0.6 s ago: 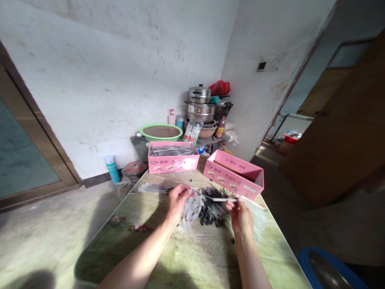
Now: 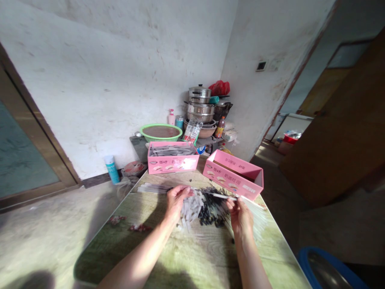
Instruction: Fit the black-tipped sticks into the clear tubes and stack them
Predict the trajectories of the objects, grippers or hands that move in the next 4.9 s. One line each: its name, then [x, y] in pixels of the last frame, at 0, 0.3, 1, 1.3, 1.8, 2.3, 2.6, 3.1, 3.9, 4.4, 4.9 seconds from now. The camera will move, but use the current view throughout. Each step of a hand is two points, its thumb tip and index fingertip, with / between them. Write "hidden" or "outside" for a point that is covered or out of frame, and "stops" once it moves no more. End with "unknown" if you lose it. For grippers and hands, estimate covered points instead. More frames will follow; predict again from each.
clear plastic tube: [223, 197] [224, 197] [224, 197] [221, 196] [217, 198] [219, 201] [220, 201] [212, 198] [209, 199] [213, 196] [214, 196]
left hand: [191, 188]/[190, 189] [191, 188]/[190, 189] [191, 188]/[190, 189] [193, 189]/[193, 190] [196, 198]/[201, 191] [195, 216]/[195, 216] [194, 214]/[195, 214] [195, 197]/[195, 194] [193, 194]/[189, 193] [202, 208]/[207, 205] [203, 209]/[209, 212]
right hand: [236, 196]/[238, 200] [237, 195]/[238, 199] [237, 195]/[239, 200] [234, 194]/[236, 199] [229, 195]/[228, 200] [229, 194]/[228, 200] [230, 196]/[228, 201] [224, 198]/[224, 201] [220, 199]/[220, 200] [225, 198]/[225, 199] [225, 197]/[226, 199]

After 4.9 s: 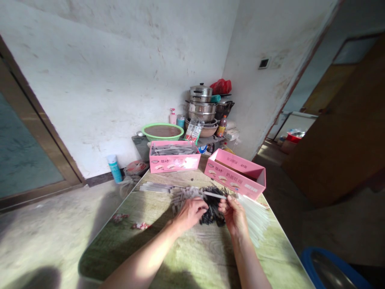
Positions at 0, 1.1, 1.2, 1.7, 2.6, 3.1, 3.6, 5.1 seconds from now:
clear plastic tube: [215, 195] [211, 197] [211, 197] [210, 197] [210, 198] [210, 198] [211, 199] [219, 214]
left hand: [205, 208]/[210, 211] [199, 194]/[198, 195] [199, 194]/[198, 195] [199, 195]/[196, 195] [198, 192]/[195, 202] [199, 193]/[196, 202] [202, 198]/[196, 203] [201, 197]/[199, 195]
right hand: [227, 197]/[228, 198] [223, 197]/[224, 199] [223, 197]/[223, 199] [223, 197]/[223, 199] [223, 197]/[223, 200] [223, 196]/[224, 199] [223, 196]/[224, 200] [218, 197]/[211, 202]

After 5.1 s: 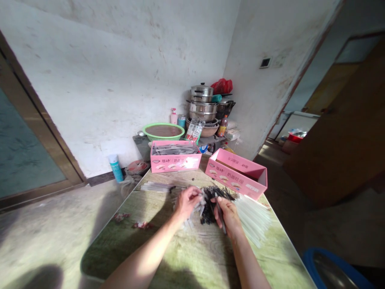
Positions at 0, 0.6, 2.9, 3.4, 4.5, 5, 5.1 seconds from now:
clear plastic tube: [220, 214] [205, 207] [160, 187] [161, 179] hidden hidden hidden
clear plastic tube: hidden hidden hidden hidden hidden [237, 225] [237, 210]
left hand: [202, 197]/[200, 195] [203, 197]/[199, 196] [161, 189]/[159, 191] [173, 187]/[176, 188] [193, 188]/[191, 192] stops
right hand: [219, 196]/[212, 202] [204, 206]/[206, 218] [226, 195]/[222, 199] [214, 207]/[212, 209] [233, 209]/[231, 212] [237, 218]/[234, 219] [233, 206]/[233, 209]

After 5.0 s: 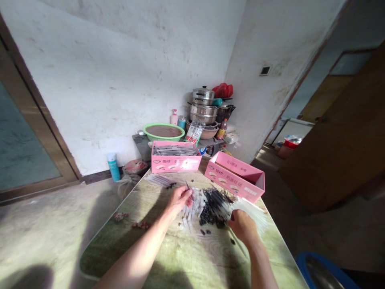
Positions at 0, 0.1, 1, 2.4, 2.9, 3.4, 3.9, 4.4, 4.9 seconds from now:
clear plastic tube: [235, 227] [235, 213] [221, 201] [210, 202] [222, 197] [219, 198] [216, 199] stops
thin black-tipped stick: [188, 187] [188, 187] [212, 205] hidden hidden hidden hidden hidden hidden
left hand: [194, 190]/[192, 193] [195, 190]/[193, 194] [204, 212]/[209, 216] [175, 178]/[184, 183] [204, 234]/[209, 237] [203, 206]/[201, 204] [198, 197]/[198, 197] [198, 196]/[198, 193] [200, 200]/[199, 200]
right hand: [235, 221]/[232, 221] [232, 209]/[231, 211] [233, 196]/[234, 199] [219, 201]/[221, 200] [228, 199]/[231, 199] [227, 200]/[231, 199] [226, 200]/[229, 200] stops

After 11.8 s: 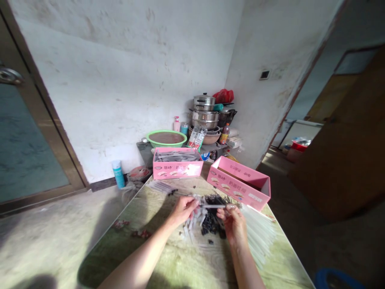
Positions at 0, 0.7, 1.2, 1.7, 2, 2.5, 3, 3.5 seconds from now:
clear plastic tube: [215, 206] [212, 207] [213, 207] [213, 208] [214, 210] [222, 210] [225, 220] [221, 218]
left hand: [201, 201]/[198, 210] [201, 204]/[197, 213] [202, 206]/[196, 213] [202, 207]/[197, 214] [205, 213]/[199, 216] [202, 217]/[205, 219] [203, 224]/[205, 218] [203, 217]/[207, 214]
right hand: [227, 206]/[228, 207] [225, 206]/[226, 207] [224, 206]/[226, 208] [224, 205]/[226, 209] [224, 205]/[227, 210] [228, 204]/[227, 209] [225, 203]/[220, 207] [223, 203]/[217, 204]

